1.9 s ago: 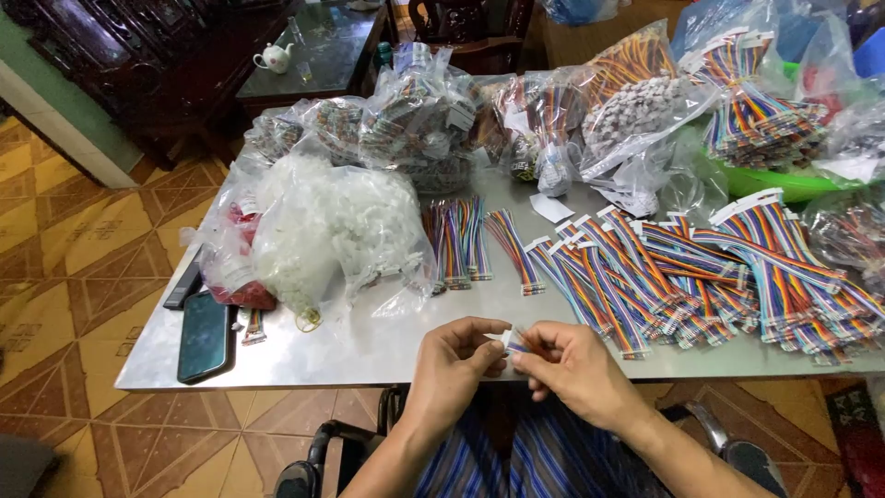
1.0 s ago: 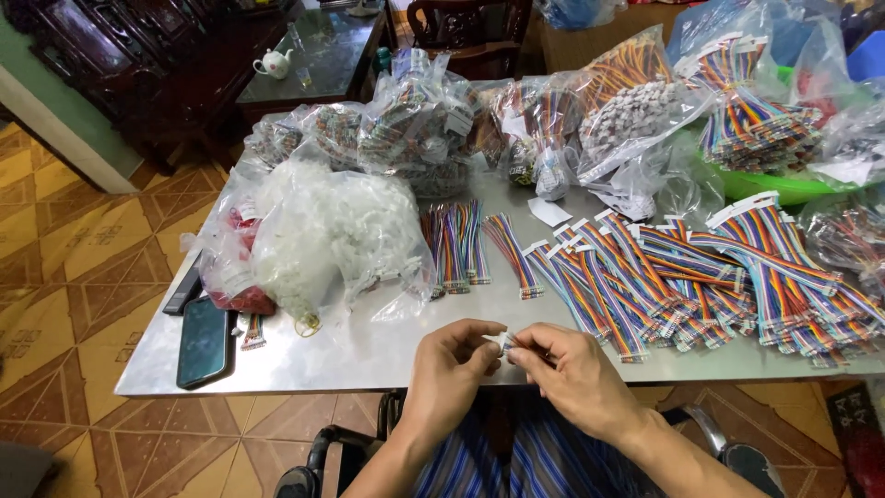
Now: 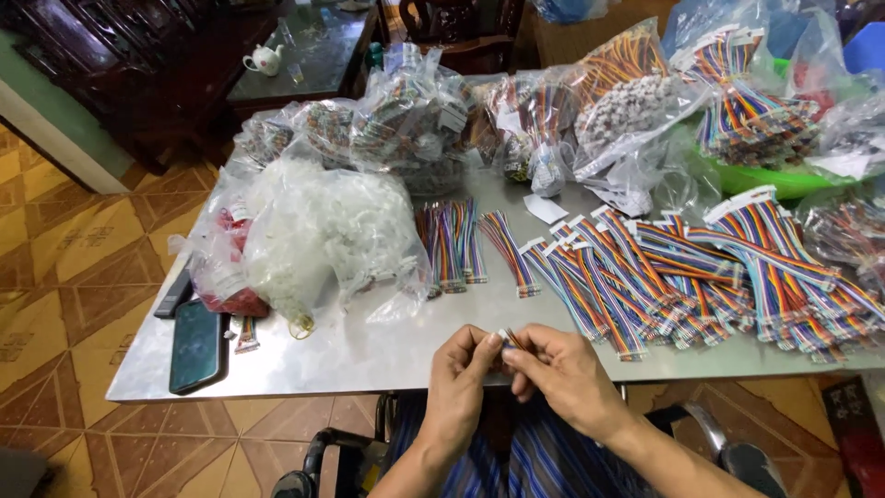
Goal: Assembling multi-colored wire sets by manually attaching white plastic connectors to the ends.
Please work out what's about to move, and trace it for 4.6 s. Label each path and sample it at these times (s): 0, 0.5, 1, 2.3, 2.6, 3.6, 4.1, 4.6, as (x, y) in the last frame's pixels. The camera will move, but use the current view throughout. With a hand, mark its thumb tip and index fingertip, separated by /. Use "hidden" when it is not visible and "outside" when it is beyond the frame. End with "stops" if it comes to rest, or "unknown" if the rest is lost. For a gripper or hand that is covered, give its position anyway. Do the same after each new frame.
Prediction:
multi-colored wire set with white connector: (512, 343) (512, 341) (515, 339) (537, 374) (550, 418) (562, 413) (562, 422) (570, 419)
left hand: (497, 334)/(498, 358) (498, 329)/(496, 355) (502, 330)/(498, 358) (554, 440)/(538, 456) (513, 371)/(490, 339) (492, 364)/(492, 353) (499, 347)/(498, 337) (507, 353)/(509, 343)
right hand: (503, 354)/(504, 367) (504, 354)/(519, 375) (506, 347)/(507, 367) (537, 330)/(532, 328) (521, 351)/(524, 360) (529, 342)/(527, 349) (522, 363)/(519, 369) (527, 356)/(525, 367)

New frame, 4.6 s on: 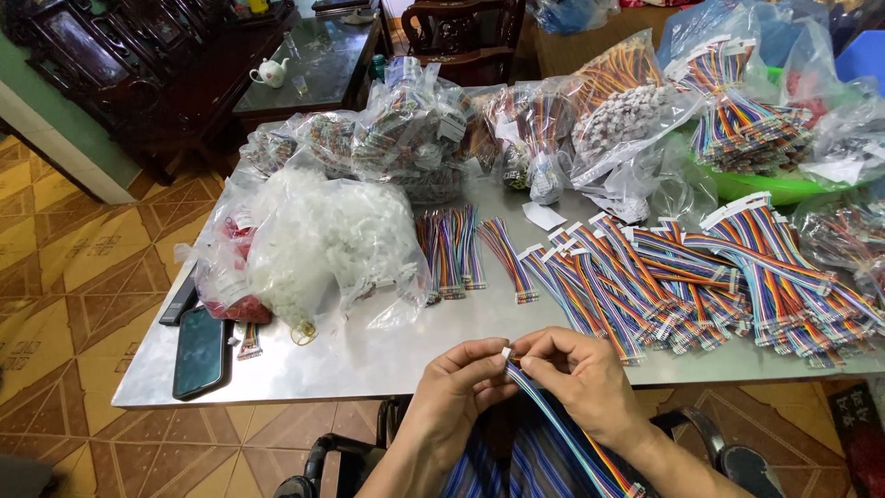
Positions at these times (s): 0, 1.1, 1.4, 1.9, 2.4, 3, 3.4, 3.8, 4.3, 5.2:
multi-colored wire set with white connector: (567, 422) (521, 368) (517, 361) (536, 390) (504, 361) (527, 392) (509, 374) (501, 366) (520, 384) (593, 373)
left hand: (505, 357)/(507, 347) (506, 354)/(504, 343) (506, 355)/(502, 342) (500, 352)/(499, 337) (504, 351)/(504, 343) (499, 347)/(501, 338) (497, 350)/(501, 341) (500, 351)/(503, 343) (496, 346)/(498, 337) (534, 303)/(536, 269)
right hand: (525, 360)/(523, 371) (514, 355)/(512, 367) (510, 349)/(515, 362) (508, 346)/(506, 352) (509, 349)/(507, 356) (509, 348)/(508, 352) (509, 350)/(508, 353) (509, 347)/(509, 354) (505, 352)/(502, 348) (561, 316)/(565, 333)

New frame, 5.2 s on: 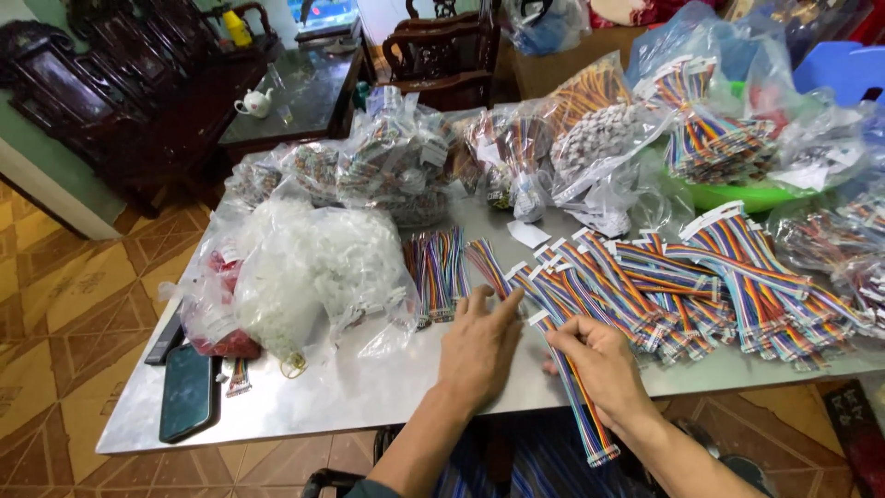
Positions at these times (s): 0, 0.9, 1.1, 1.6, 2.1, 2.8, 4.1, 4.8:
multi-colored wire set with white connector: (575, 390) (576, 400) (557, 419) (585, 305) stops
multi-colored wire set: (488, 268) (472, 283) (472, 283) (471, 270) (477, 290) stops
multi-colored wire set: hidden hidden hidden hidden (457, 262) (470, 345) (523, 360) (528, 398)
left hand: (520, 321)/(520, 287) (492, 330)/(492, 314) (499, 339)/(510, 358) (471, 324)/(464, 315) (435, 286)/(444, 264) (477, 382)/(467, 361) (504, 402)/(475, 352) (525, 442)/(492, 380)
right hand: (547, 332)/(551, 349) (531, 350)/(535, 360) (511, 376)/(513, 378) (568, 305)/(583, 274) (536, 344)/(534, 322) (558, 431)/(546, 400) (492, 397)/(488, 391) (506, 375)/(519, 387)

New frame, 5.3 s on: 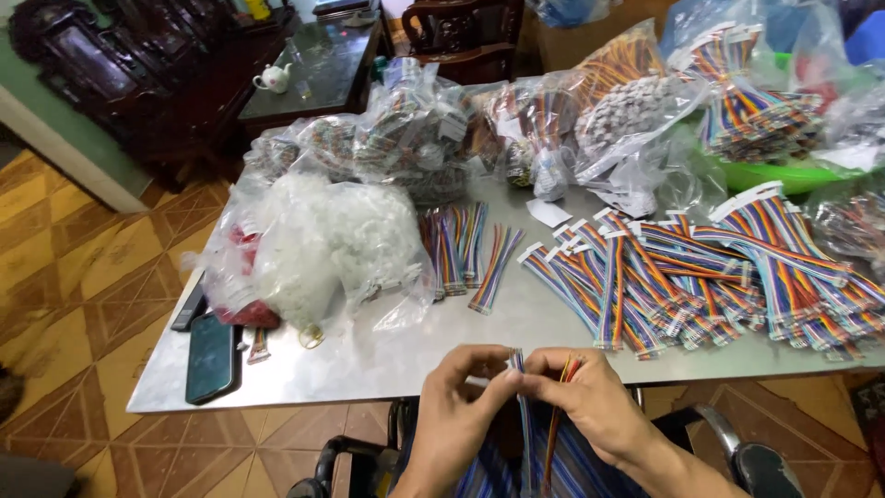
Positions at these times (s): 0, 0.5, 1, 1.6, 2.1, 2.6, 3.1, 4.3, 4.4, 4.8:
multi-colored wire set: (536, 422) (549, 426) (572, 394) (571, 395) (531, 361) (526, 365) (530, 367) stops
white plastic connector: hidden hidden hidden hidden (486, 348) (503, 356) (508, 363) stops
left hand: (516, 371)/(514, 359) (512, 361)/(506, 373) (391, 296)/(393, 291) (384, 296)/(388, 306) (484, 350)/(488, 340) (499, 355)/(507, 341) (505, 358)/(511, 347) (508, 367)/(516, 350) stops
right hand: (511, 372)/(533, 398) (514, 378)/(537, 397) (528, 355)/(527, 360) (524, 359)/(529, 366) (522, 367)/(519, 376) (523, 374)/(522, 382) (525, 371)/(536, 390) (527, 371)/(521, 378) stops

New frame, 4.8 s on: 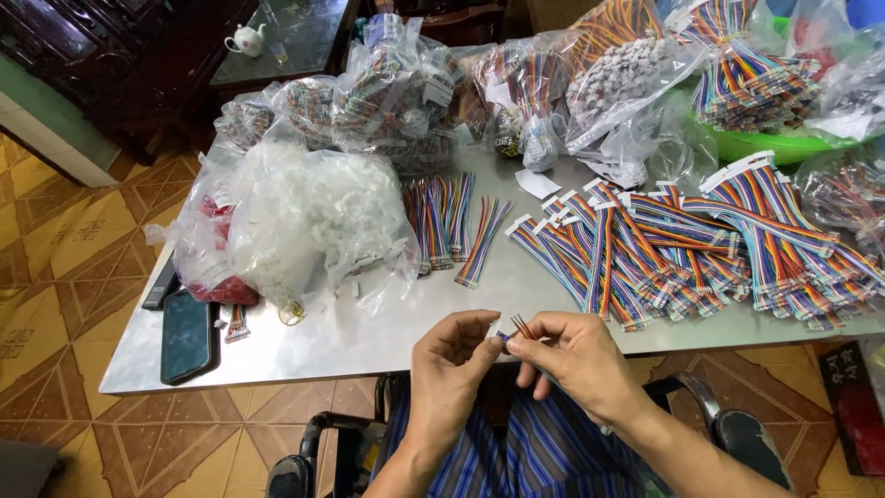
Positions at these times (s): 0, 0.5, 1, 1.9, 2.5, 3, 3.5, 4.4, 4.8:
multi-colored wire set: (523, 338) (549, 389) (531, 344) (522, 340) (518, 341) (512, 339) (507, 337) (504, 307) (521, 349)
white plastic connector: (498, 336) (497, 341) (504, 336) (500, 336) (500, 334) (499, 328) (500, 326) (485, 227) (503, 268)
left hand: (500, 338)/(499, 318) (498, 342)/(498, 322) (506, 343)/(507, 329) (499, 336)/(505, 323) (497, 334)/(505, 319) (495, 325)/(500, 350) (491, 323)/(493, 350) (519, 353)/(508, 379) (534, 398)/(508, 419)
right hand: (507, 343)/(507, 354) (507, 346)/(509, 353) (509, 353)/(513, 353) (506, 353)/(511, 356) (506, 351)/(515, 362) (504, 350)/(509, 358) (502, 343)/(509, 358) (505, 347)/(507, 354) (521, 322)/(524, 326)

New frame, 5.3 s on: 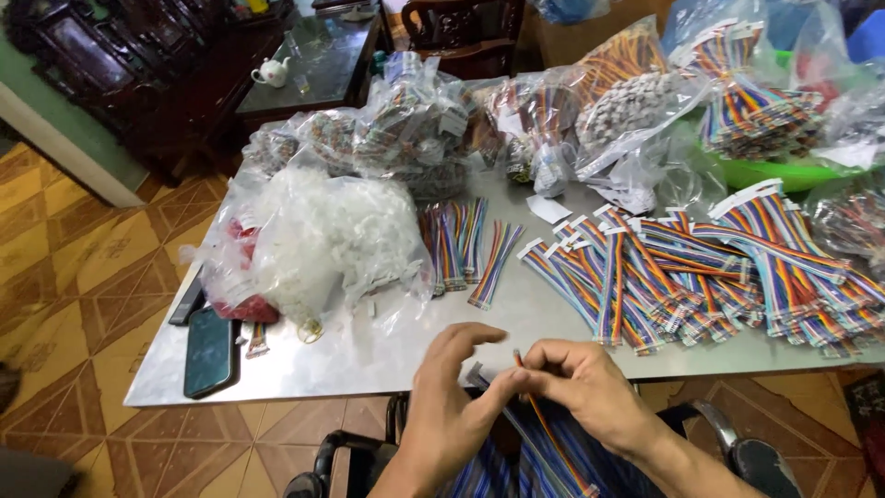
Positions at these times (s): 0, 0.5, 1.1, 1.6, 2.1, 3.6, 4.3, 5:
multi-colored wire set: (542, 429) (574, 417) (574, 426) (573, 427) (573, 427) (578, 438) (569, 424) (528, 372)
white plastic connector: (485, 373) (508, 355) (505, 359) (508, 360) (507, 360) (518, 358) (509, 354) (510, 352)
left hand: (525, 369)/(509, 340) (514, 357)/(508, 340) (501, 354)/(504, 346) (504, 356)/(510, 350) (505, 355)/(510, 349) (520, 366)/(517, 352) (512, 361)/(510, 348) (510, 358)/(513, 349)
right hand: (511, 373)/(527, 391) (524, 359)/(525, 365) (529, 363)/(521, 367) (527, 365)/(523, 372) (528, 365)/(526, 374) (539, 364)/(541, 379) (523, 366)/(516, 369) (523, 361)/(518, 371)

